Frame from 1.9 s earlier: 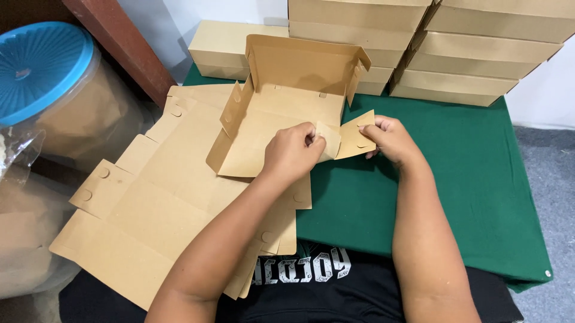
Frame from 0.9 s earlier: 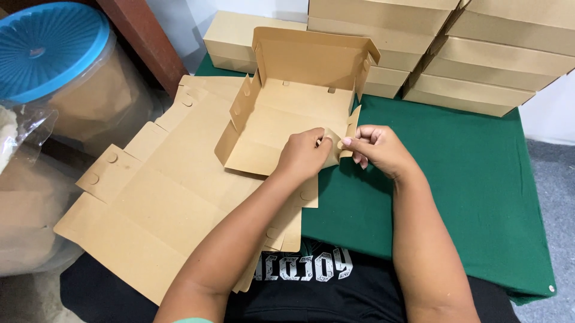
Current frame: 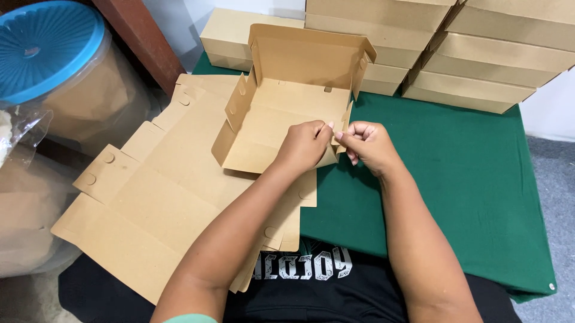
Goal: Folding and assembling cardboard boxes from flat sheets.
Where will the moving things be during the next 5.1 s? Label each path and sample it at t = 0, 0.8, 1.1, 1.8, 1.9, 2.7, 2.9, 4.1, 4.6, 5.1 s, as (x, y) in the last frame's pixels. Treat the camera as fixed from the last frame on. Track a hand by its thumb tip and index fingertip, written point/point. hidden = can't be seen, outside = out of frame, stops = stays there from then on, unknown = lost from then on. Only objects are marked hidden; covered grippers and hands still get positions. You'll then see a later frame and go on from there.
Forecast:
partly folded brown cardboard box: (292, 106) (292, 105) (293, 104) (292, 103) (291, 103) (292, 103) (292, 103) (302, 106) (295, 117) (305, 157)
left hand: (327, 129)/(320, 146) (327, 123)/(321, 141) (326, 125)/(323, 141) (321, 122)/(322, 141) (320, 121)/(316, 142) (321, 120)/(312, 143) (321, 120)/(312, 144) (343, 107)/(338, 96) (352, 111)/(352, 105) (339, 146)/(342, 91)
right hand: (338, 136)/(345, 145) (332, 126)/(338, 140) (328, 127)/(333, 141) (331, 133)/(333, 141) (334, 129)/(335, 137) (337, 135)/(332, 136) (334, 136)/(330, 137) (356, 115)/(365, 94) (375, 100)/(397, 90) (399, 108)/(388, 104)

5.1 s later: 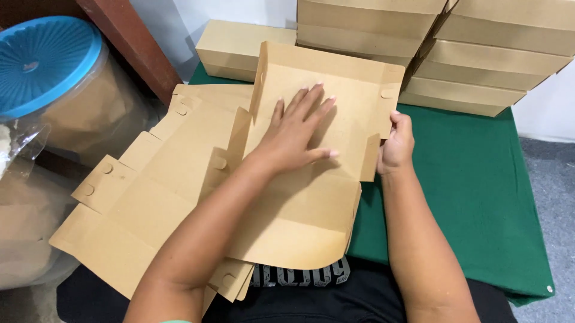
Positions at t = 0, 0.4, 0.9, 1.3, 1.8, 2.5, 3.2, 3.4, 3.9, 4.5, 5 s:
partly folded brown cardboard box: (301, 166) (295, 184) (294, 160) (292, 153) (288, 148) (278, 143) (284, 128) (291, 130) (289, 130) (288, 126) (285, 125)
left hand: (333, 154)/(334, 101) (322, 170)/(320, 116) (310, 129)/(296, 102) (307, 112)/(298, 80) (304, 105)/(306, 68) (323, 74)/(320, 85) (351, 109)/(351, 105) (348, 118)/(347, 117) (349, 122)/(346, 120) (347, 124)/(346, 120) (345, 130)/(349, 119)
right hand: (393, 116)/(382, 112) (390, 112)/(367, 111) (390, 107)/(383, 90) (356, 131)/(360, 133) (353, 127)/(356, 131) (352, 130)/(355, 139) (368, 115)/(368, 120) (376, 112)/(375, 119) (361, 115)/(362, 124) (362, 116)/(358, 126) (356, 115)/(357, 121)

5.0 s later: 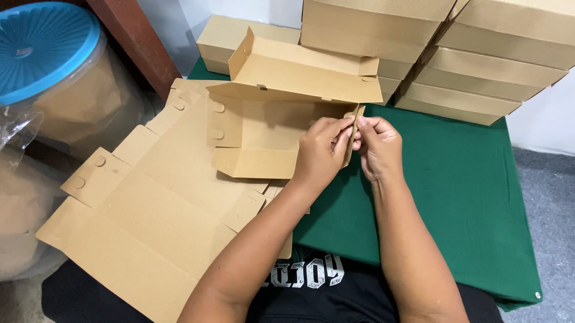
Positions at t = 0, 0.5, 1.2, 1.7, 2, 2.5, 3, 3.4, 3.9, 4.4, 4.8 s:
partly folded brown cardboard box: (287, 124) (287, 126) (302, 153) (339, 142) (320, 152) (322, 151) (329, 150) (342, 135) (303, 92) (318, 96) (267, 104)
left hand: (347, 131)/(351, 121) (346, 135)/(357, 120) (305, 101)/(309, 104) (312, 103)/(302, 94) (307, 120)/(277, 109) (305, 132)/(271, 130) (354, 166)/(367, 121) (316, 132)/(285, 114) (260, 107)/(250, 83) (288, 120)/(272, 108) (321, 136)/(304, 125)
right hand: (359, 117)/(359, 123) (359, 117)/(359, 122) (387, 109)/(372, 113) (394, 111)/(396, 83) (364, 120)/(363, 106) (352, 137)/(366, 104) (365, 133)/(371, 99) (400, 129)/(391, 107) (389, 125)/(383, 93) (380, 125)/(399, 83) (310, 150)/(319, 117)

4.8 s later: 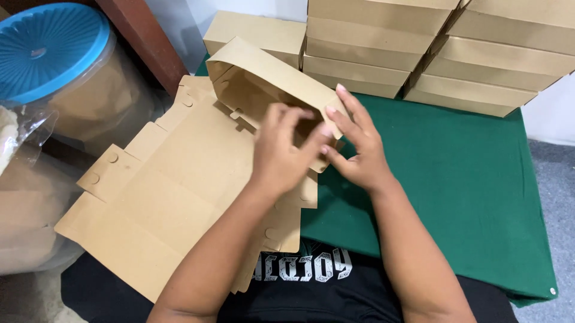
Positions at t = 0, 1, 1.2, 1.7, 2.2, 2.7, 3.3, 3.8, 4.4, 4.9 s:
partly folded brown cardboard box: (274, 99) (288, 88) (290, 81) (291, 77) (290, 78) (287, 81) (282, 87) (278, 92) (280, 92) (288, 89)
left hand: (329, 130)/(311, 119) (322, 118)/(312, 119) (336, 114)/(330, 113) (337, 116)/(332, 118) (344, 126)/(338, 127) (335, 126)/(328, 114) (333, 123)/(329, 105) (334, 126)/(332, 109) (340, 114)/(331, 92) (341, 143)/(329, 131)
right hand: (317, 145)/(326, 111) (374, 110)/(376, 108) (374, 110)/(373, 113) (355, 119)/(357, 123) (353, 118)/(355, 126) (346, 122)/(350, 129) (340, 124)/(341, 119) (339, 123)/(340, 120) (332, 128)/(342, 113) (353, 115)/(355, 118)

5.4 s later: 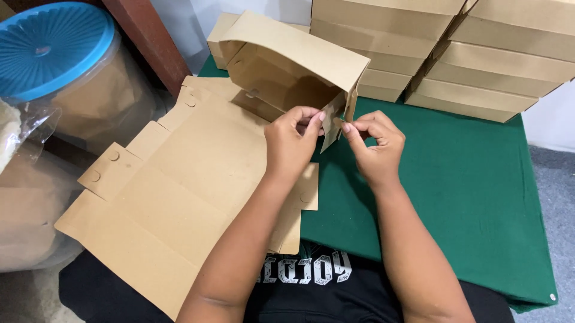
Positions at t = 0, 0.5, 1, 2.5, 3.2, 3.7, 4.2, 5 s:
left hand: (320, 117)/(320, 114) (325, 114)/(323, 114) (329, 118)/(327, 117) (324, 124)/(327, 118) (327, 123)/(329, 119) (327, 128)/(320, 118) (332, 125)/(331, 123) (332, 123)/(332, 120)

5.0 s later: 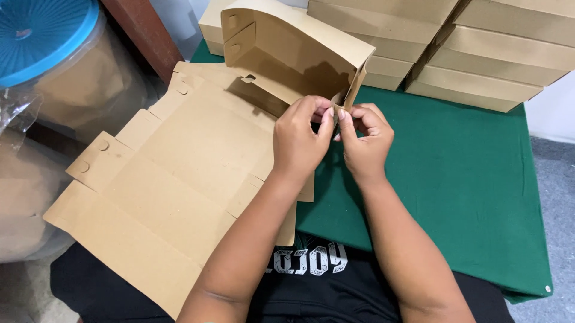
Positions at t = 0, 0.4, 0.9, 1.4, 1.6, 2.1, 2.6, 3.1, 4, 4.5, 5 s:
partly folded brown cardboard box: (295, 58) (299, 60) (304, 56) (301, 60) (305, 61) (301, 60) (306, 57) (311, 60) (308, 59) (314, 59) (322, 58)
left hand: (329, 111)/(329, 108) (332, 113)/(332, 110) (330, 112)/(330, 112) (332, 116)/(331, 112) (333, 118)/(333, 112) (329, 114)/(329, 113) (329, 116)/(330, 114) (338, 119)/(341, 115) (331, 117)/(335, 111) stops
right hand: (341, 111)/(341, 115) (350, 112)/(351, 121) (345, 113)/(347, 123) (343, 112)/(347, 120) (354, 108)/(358, 117) (346, 110)/(350, 120) (343, 115)/(349, 125) (346, 114)/(354, 126) (342, 113)/(345, 126) (351, 109)/(352, 121) (356, 107)/(360, 121)

